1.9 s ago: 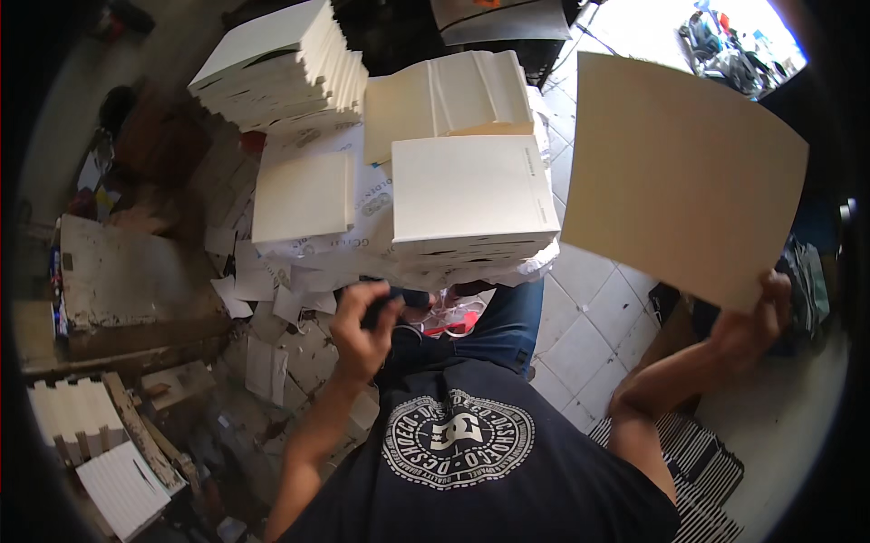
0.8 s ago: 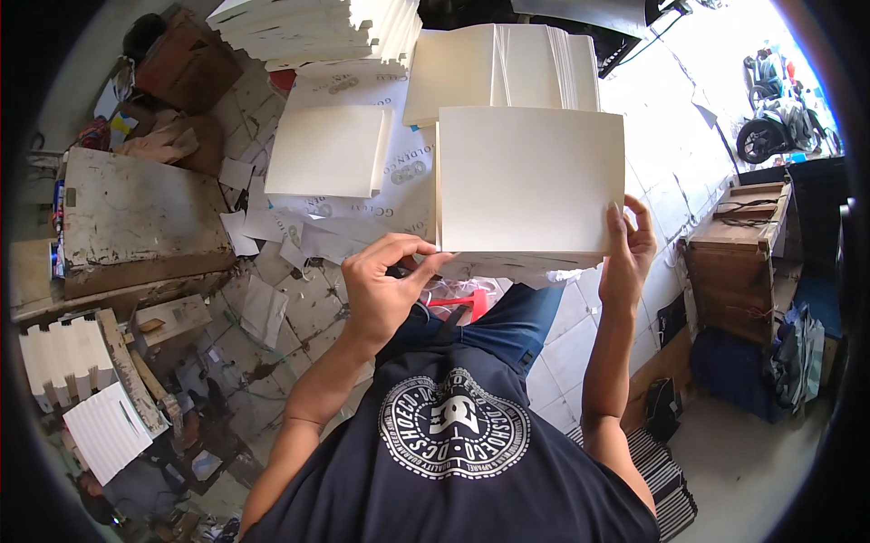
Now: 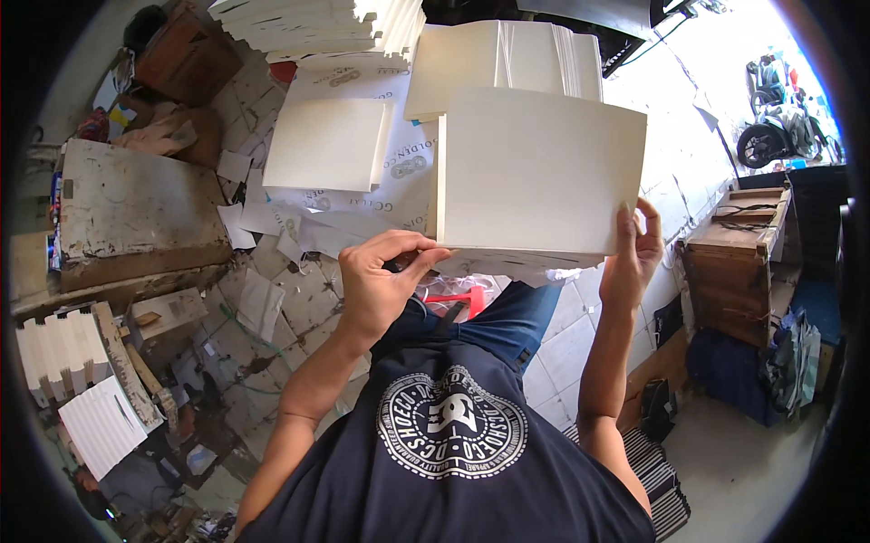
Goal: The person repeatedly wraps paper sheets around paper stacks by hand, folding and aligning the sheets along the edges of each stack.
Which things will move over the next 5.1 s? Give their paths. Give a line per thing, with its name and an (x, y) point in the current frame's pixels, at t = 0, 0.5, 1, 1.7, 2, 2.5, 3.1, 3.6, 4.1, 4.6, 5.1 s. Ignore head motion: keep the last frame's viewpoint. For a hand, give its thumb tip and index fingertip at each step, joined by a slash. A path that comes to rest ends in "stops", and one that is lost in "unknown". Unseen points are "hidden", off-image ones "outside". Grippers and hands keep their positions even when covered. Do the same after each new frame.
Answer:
cream paper sheet: (541, 172) (535, 175) (530, 177) (530, 176) (524, 181) (522, 182) (528, 178) hidden hidden hidden hidden
cream paper sheet: hidden hidden hidden hidden hidden hidden hidden hidden (485, 67) (469, 59) (692, 81)
white printed paper stack: hidden hidden hidden hidden hidden hidden (526, 207) (580, 193) (529, 192) stops
left hand: (442, 252)/(434, 245) (442, 250)/(433, 242) (440, 245)/(432, 241) (431, 244)/(430, 238) (428, 243)/(425, 238) (425, 243)/(421, 237) (437, 239)/(451, 224) (432, 303)/(302, 211) (416, 207)/(388, 173) (467, 113)/(462, 83) (486, 194)/(517, 161)
right hand: (626, 211)/(628, 197) (618, 209)/(620, 195) (612, 208)/(614, 196) (605, 209)/(604, 214) (601, 210)/(603, 219) (599, 208)/(600, 220) (478, 277)/(503, 222) (565, 207)/(587, 190) (575, 243)/(617, 240) (646, 285)/(666, 279) (533, 276)/(673, 118)

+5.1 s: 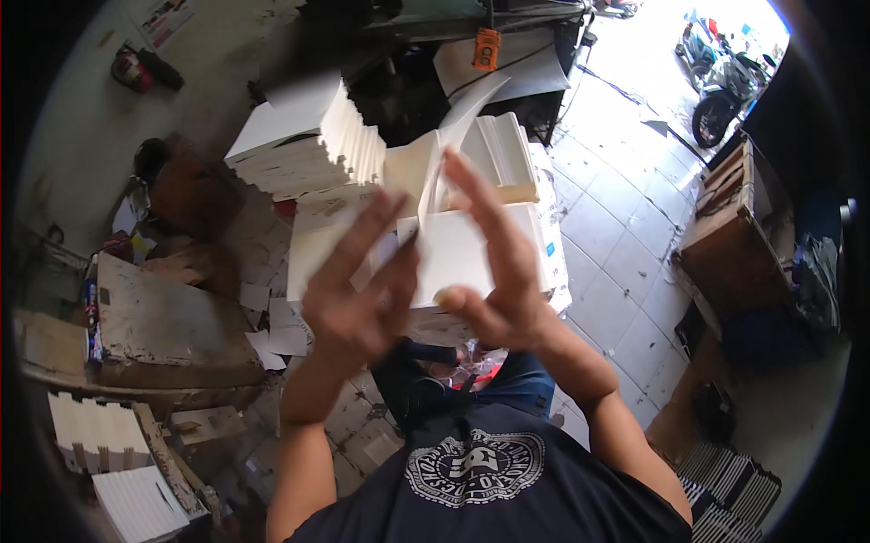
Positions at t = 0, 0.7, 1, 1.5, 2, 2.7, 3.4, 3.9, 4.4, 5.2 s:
cream paper sheet: (442, 156) (473, 396) (472, 402) (567, 329) (484, 225) (489, 250) (491, 249) (492, 251) (491, 251) (473, 253)
left hand: (405, 253)/(413, 231) (470, 357)/(469, 342) (469, 380)/(460, 373) (355, 347)/(432, 349) (395, 240)/(385, 269) (388, 254)/(373, 283) stops
right hand: (436, 285)/(470, 170) (485, 354)/(484, 354) (489, 364)/(492, 365) (716, 363)/(711, 359) (547, 249)/(551, 238) (521, 266)/(525, 275) (518, 267)/(527, 278) (519, 266)/(522, 274) (519, 266)/(525, 276) (526, 301)/(543, 259)

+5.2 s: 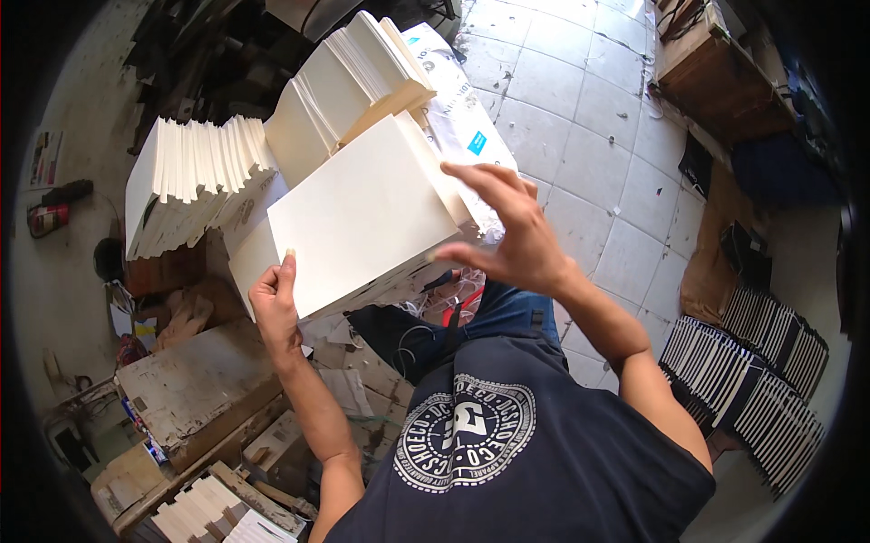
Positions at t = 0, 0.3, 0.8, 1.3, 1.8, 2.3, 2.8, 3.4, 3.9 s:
cream paper sheet: (359, 214) (358, 214) (356, 217) (353, 222) (352, 224) (353, 222) (359, 207) (304, 317) (190, 317)
white printed paper stack: hidden hidden hidden hidden hidden hidden hidden (317, 333) (198, 322)
left hand: (287, 255)/(293, 287) (289, 255)/(292, 289) (294, 253)/(298, 286) (299, 268)/(308, 275) (325, 312)/(312, 301) (326, 303)/(320, 299) (356, 297)/(319, 277) (290, 351)/(268, 334) (224, 342)/(202, 326)
right hand: (439, 253)/(445, 184) (439, 262)/(434, 212) (448, 243)/(439, 216) (458, 233)/(450, 211) (463, 229)/(454, 206) (465, 220)/(454, 199) (464, 225)/(446, 188) (411, 322)/(371, 308) (237, 156)/(217, 134)

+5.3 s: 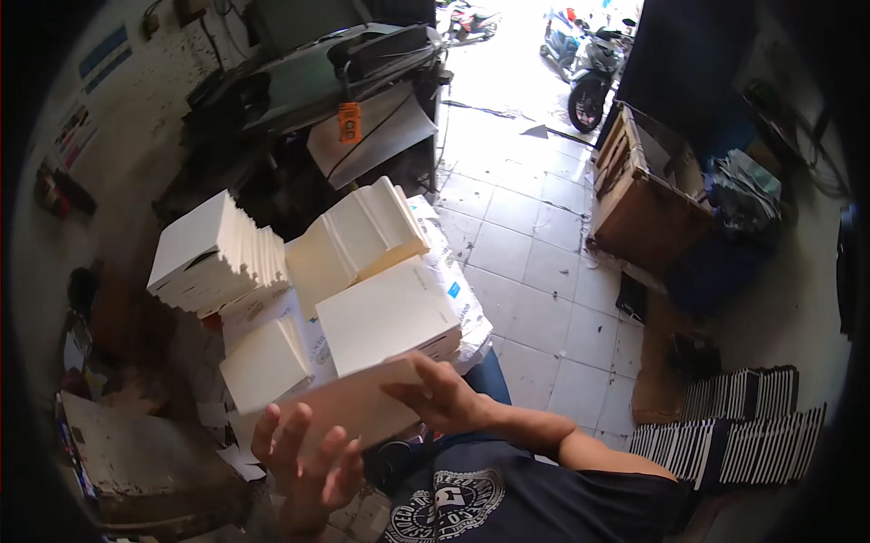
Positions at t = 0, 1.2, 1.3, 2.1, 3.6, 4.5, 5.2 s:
cream paper sheet: (340, 411) (576, 293) (544, 227) (398, 317) (381, 328) stops
left hand: (362, 434)/(355, 419) (400, 463)/(393, 458) (354, 410)/(340, 409) (368, 406)/(352, 410) (368, 407)/(358, 402) (363, 399)/(378, 410) (359, 400)/(372, 409)
right hand: (390, 395)/(380, 372) (640, 292)/(631, 279) (625, 257)/(621, 232) (455, 294)/(451, 288) (442, 296)/(437, 290) (438, 297)/(433, 291) (435, 302)/(449, 306)

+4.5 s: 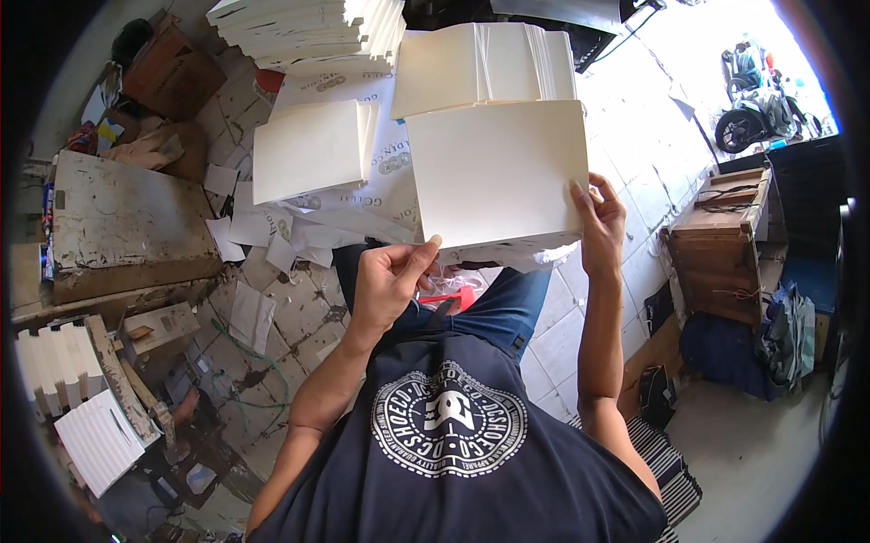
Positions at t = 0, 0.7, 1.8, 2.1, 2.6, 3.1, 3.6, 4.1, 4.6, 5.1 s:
cream paper sheet: (498, 174) (493, 178) (495, 182) (472, 189) hidden hidden hidden hidden hidden hidden
cream paper sheet: hidden hidden hidden hidden hidden (435, 68) (435, 68) (428, 73) (456, 67) (473, 285)
white printed paper stack: hidden hidden (494, 197) (477, 206) (498, 135) (488, 182) (488, 185) (496, 179) stops
left hand: (428, 242)/(433, 262) (423, 240)/(428, 259) (425, 243)/(430, 255) (407, 259)/(426, 268) (421, 228)/(436, 249) (427, 253)/(403, 248) (399, 284)/(394, 284) (373, 289)/(369, 285) (355, 269)/(349, 257) (477, 297)/(485, 255)
right hand: (576, 184)/(571, 174) (566, 185)/(572, 198) (519, 277)/(561, 216) (459, 260)/(462, 207) (578, 197)/(598, 188) (546, 220)/(571, 190) (550, 217)/(574, 187) (450, 102)/(470, 56) (494, 60)/(504, 60) (519, 289)/(541, 257)

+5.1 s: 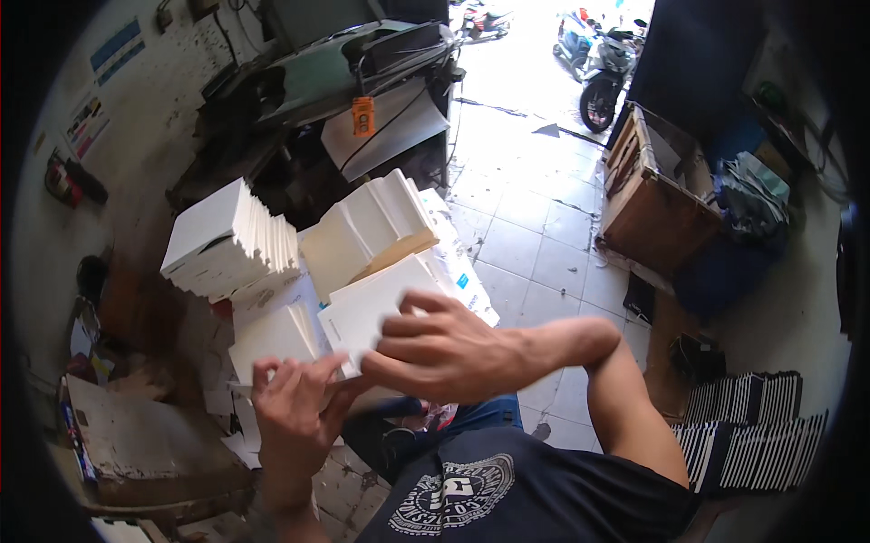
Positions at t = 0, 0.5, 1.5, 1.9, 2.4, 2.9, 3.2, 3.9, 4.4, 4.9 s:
cream paper sheet: (347, 384) (402, 422) (559, 234) (370, 284) (382, 319) (388, 318) (386, 322) stops
thin white backing strip: hidden hidden (428, 459) (409, 443) stops
left hand: (356, 390)/(335, 367) (383, 398)/(377, 392) (382, 426)/(374, 414) (314, 350)/(328, 361) (326, 367)/(335, 382) (327, 365)/(334, 383) (329, 366)/(336, 384) (337, 370)/(340, 383) (369, 390)/(349, 388) (365, 386)/(351, 390)
right hand: (381, 376)/(375, 354) (400, 403)/(392, 393) (671, 258)/(664, 233) (441, 276)/(446, 281) (431, 309)/(447, 310) (432, 309)/(450, 311) (434, 312)/(447, 308) (453, 335)/(441, 312) (456, 331)/(446, 308) (458, 331)/(447, 307)

